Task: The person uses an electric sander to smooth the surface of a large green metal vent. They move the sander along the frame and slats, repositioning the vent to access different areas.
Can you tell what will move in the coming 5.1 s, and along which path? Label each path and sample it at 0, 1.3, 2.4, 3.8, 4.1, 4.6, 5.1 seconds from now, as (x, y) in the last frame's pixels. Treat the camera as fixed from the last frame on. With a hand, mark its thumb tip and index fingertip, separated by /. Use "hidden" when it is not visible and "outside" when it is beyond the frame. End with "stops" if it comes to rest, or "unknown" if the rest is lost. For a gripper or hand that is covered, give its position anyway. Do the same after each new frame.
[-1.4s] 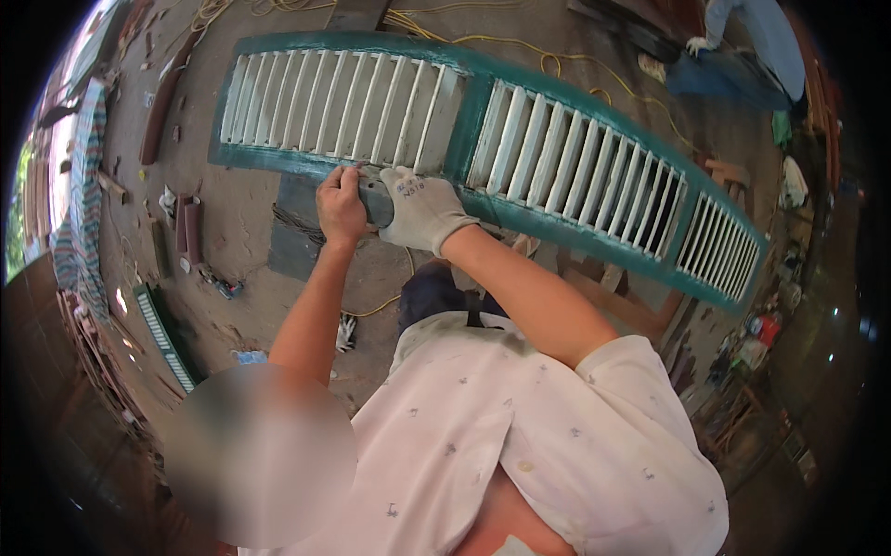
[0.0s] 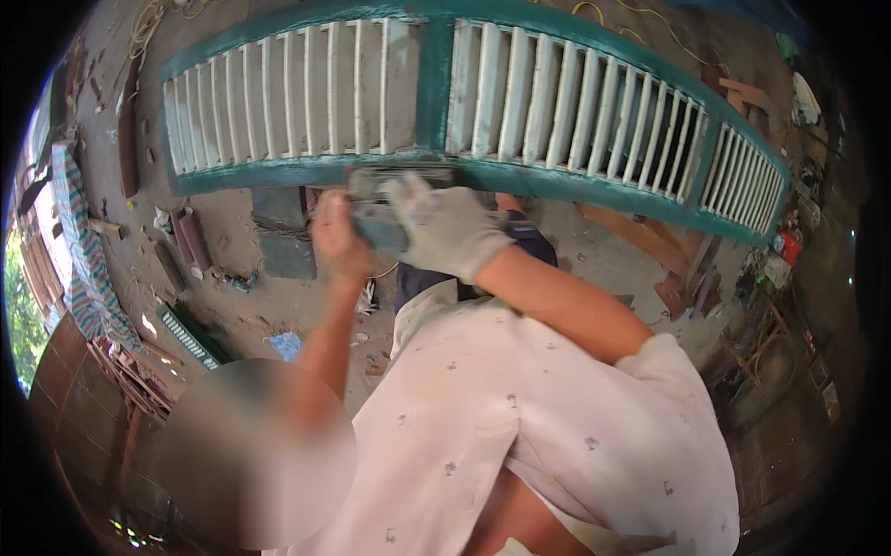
dark green electric sander: (390, 211) (416, 169) (404, 64) (404, 52) (419, 19) outside outside
left hand: (343, 199)/(357, 199) (438, 148)/(410, 108) (427, 46)/(392, 0) (420, 32)/outside (445, 2)/outside outside outside
right hand: (412, 237)/(409, 198) (395, 230)/(436, 189) (372, 132)/(431, 82) (358, 112)/(422, 56) (373, 84)/(438, 31) (364, 45)/(434, 1) (367, 45)/(409, 16)

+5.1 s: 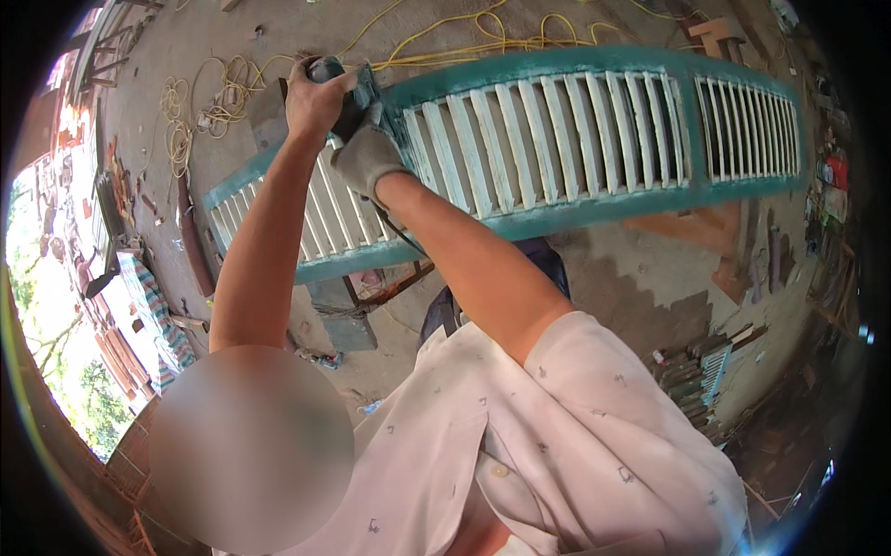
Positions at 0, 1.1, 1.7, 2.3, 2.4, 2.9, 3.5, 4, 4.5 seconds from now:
dark green electric sander: (348, 100) (393, 216) (414, 113) (423, 161) (424, 178) (414, 183) (394, 158) (395, 173) (408, 178)
left hand: (355, 82)/(320, 66) (398, 214)/(359, 180) (404, 94)/(362, 87) (413, 155)/(366, 130) (411, 174)/(364, 149) (460, 232)/(436, 231) (457, 202)/(436, 202) (464, 223)/(441, 219) (465, 235)/(441, 229)
right hand: (343, 161)/(370, 121) (396, 284)/(415, 229) (422, 152)/(412, 112) (435, 167)/(425, 152) (434, 179)/(424, 151) (374, 153)/(392, 121) (356, 125)/(367, 108) (352, 149)/(367, 127) (364, 143)/(380, 126)

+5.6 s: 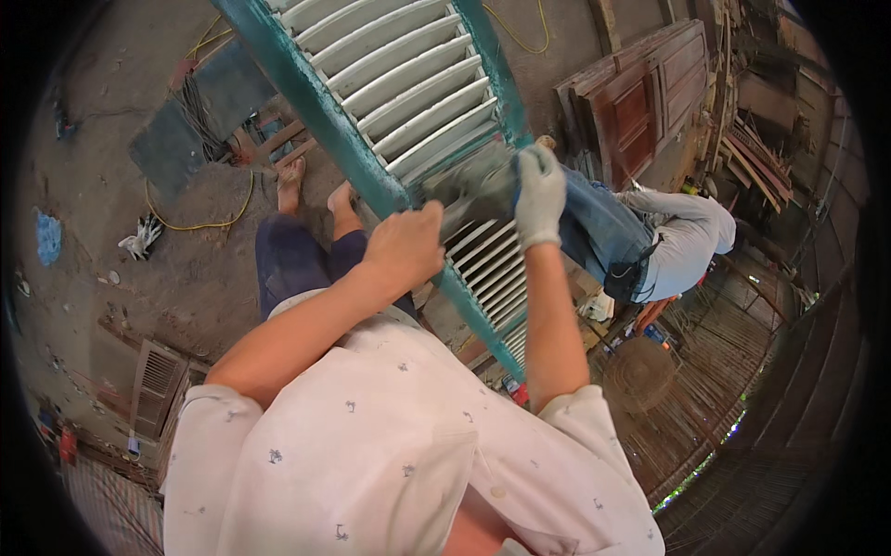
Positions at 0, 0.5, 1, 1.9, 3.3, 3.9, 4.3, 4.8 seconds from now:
dark green electric sander: (480, 188) (471, 173) (516, 137) (442, 172) (486, 136) (440, 164) (434, 173) (465, 152)
left hand: (436, 245)/(426, 226) (431, 237)/(420, 213) (467, 185)/(461, 158) (401, 230)/(396, 203) (437, 177)/(430, 153) (391, 209)/(386, 180) (392, 207)/(390, 181) (405, 199)/(404, 176)
right hand: (523, 152)/(523, 150) (510, 134)/(511, 132) (581, 114)/(568, 111) (486, 134)/(477, 129) (540, 102)/(525, 98) (498, 122)/(481, 125) (502, 126)/(483, 123) (520, 116)/(502, 110)

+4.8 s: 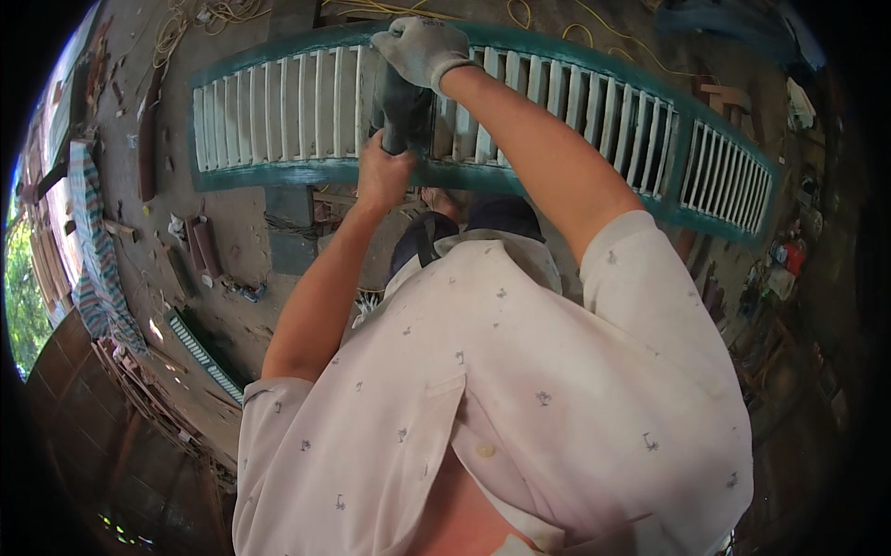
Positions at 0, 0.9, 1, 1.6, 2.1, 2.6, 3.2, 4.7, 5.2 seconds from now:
dark green electric sander: (404, 97) (401, 120) (400, 81) (402, 163) (513, 95) (566, 43) (462, 18) (473, 35) (398, 157)
left hand: (410, 163)/(404, 148) (404, 184)/(401, 177) (407, 135)/(404, 130) (410, 222)/(408, 207) (551, 211)/(522, 169) (428, 138)/(432, 103) (324, 126)/(295, 120) (338, 137)/(314, 135) (420, 220)/(412, 200)
right hand: (373, 48)/(389, 49) (370, 58)/(387, 66) (375, 18)/(392, 21) (373, 114)/(390, 118) (496, 114)/(540, 73) (578, 66)/(586, 17) (487, 33)/outside (463, 26)/outside (374, 168)/(402, 106)

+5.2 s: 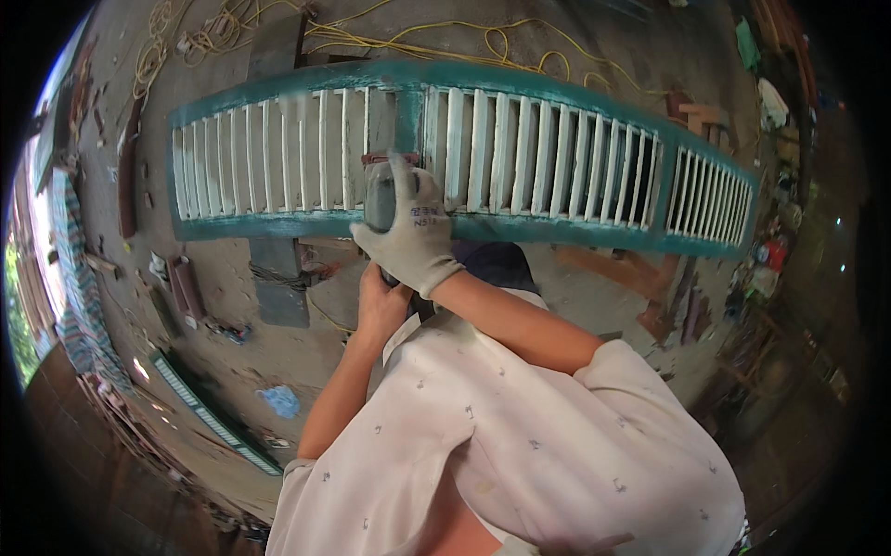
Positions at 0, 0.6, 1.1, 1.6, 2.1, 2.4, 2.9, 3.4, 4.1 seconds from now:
dark green electric sander: (390, 208) (379, 189) (375, 168) (385, 153) (484, 111) (558, 91) (461, 60) (447, 55) (414, 55)
left hand: (414, 271)/(404, 250) (392, 258)/(378, 232) (383, 256)/(370, 226) (413, 229)/(403, 206) (538, 195)/(500, 169) (420, 182)/(396, 155) (317, 169)/(287, 160) stops
right hand: (366, 222)/(394, 156) (353, 197)/(371, 143) (355, 186)/(370, 133) (365, 167)/(374, 119) (469, 117)/(507, 71) (566, 102)/(574, 53) (485, 75)/(471, 33) (472, 70)/(449, 23) (454, 60)/(416, 23)

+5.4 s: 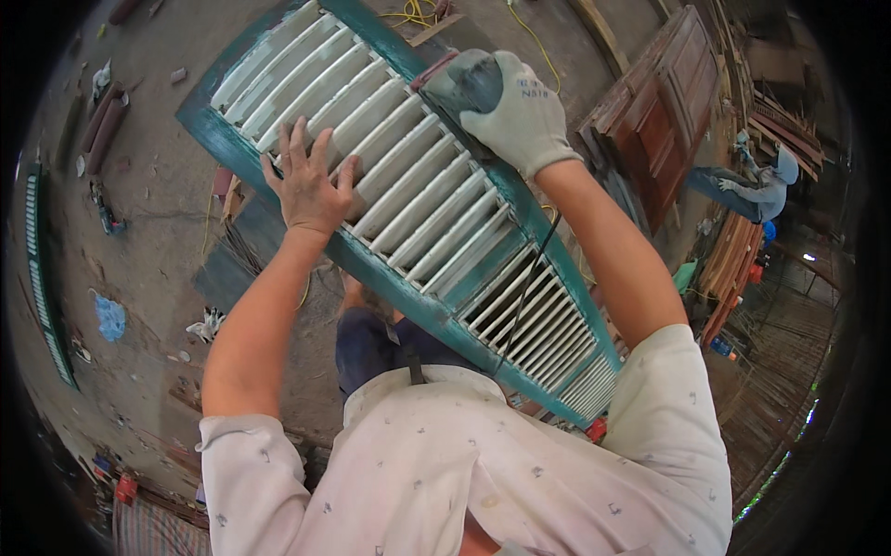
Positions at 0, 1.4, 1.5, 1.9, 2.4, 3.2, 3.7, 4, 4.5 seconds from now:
dark green electric sander: (466, 89) (412, 31) (382, 5) outside outside outside outside (436, 62) (460, 84)
left hand: (350, 160)/(330, 130) (364, 167)/(340, 140) (363, 168)/(338, 140) (363, 169)/(338, 140) (365, 170)/(337, 140) (370, 170)/(341, 142) (357, 167)/(332, 141) (358, 166)/(333, 140) (351, 160)/(328, 135)
right hand: (473, 110)/(496, 63) (411, 37)/outside (372, 1)/outside outside outside outside outside (436, 68)/(463, 15) (463, 98)/(487, 40)

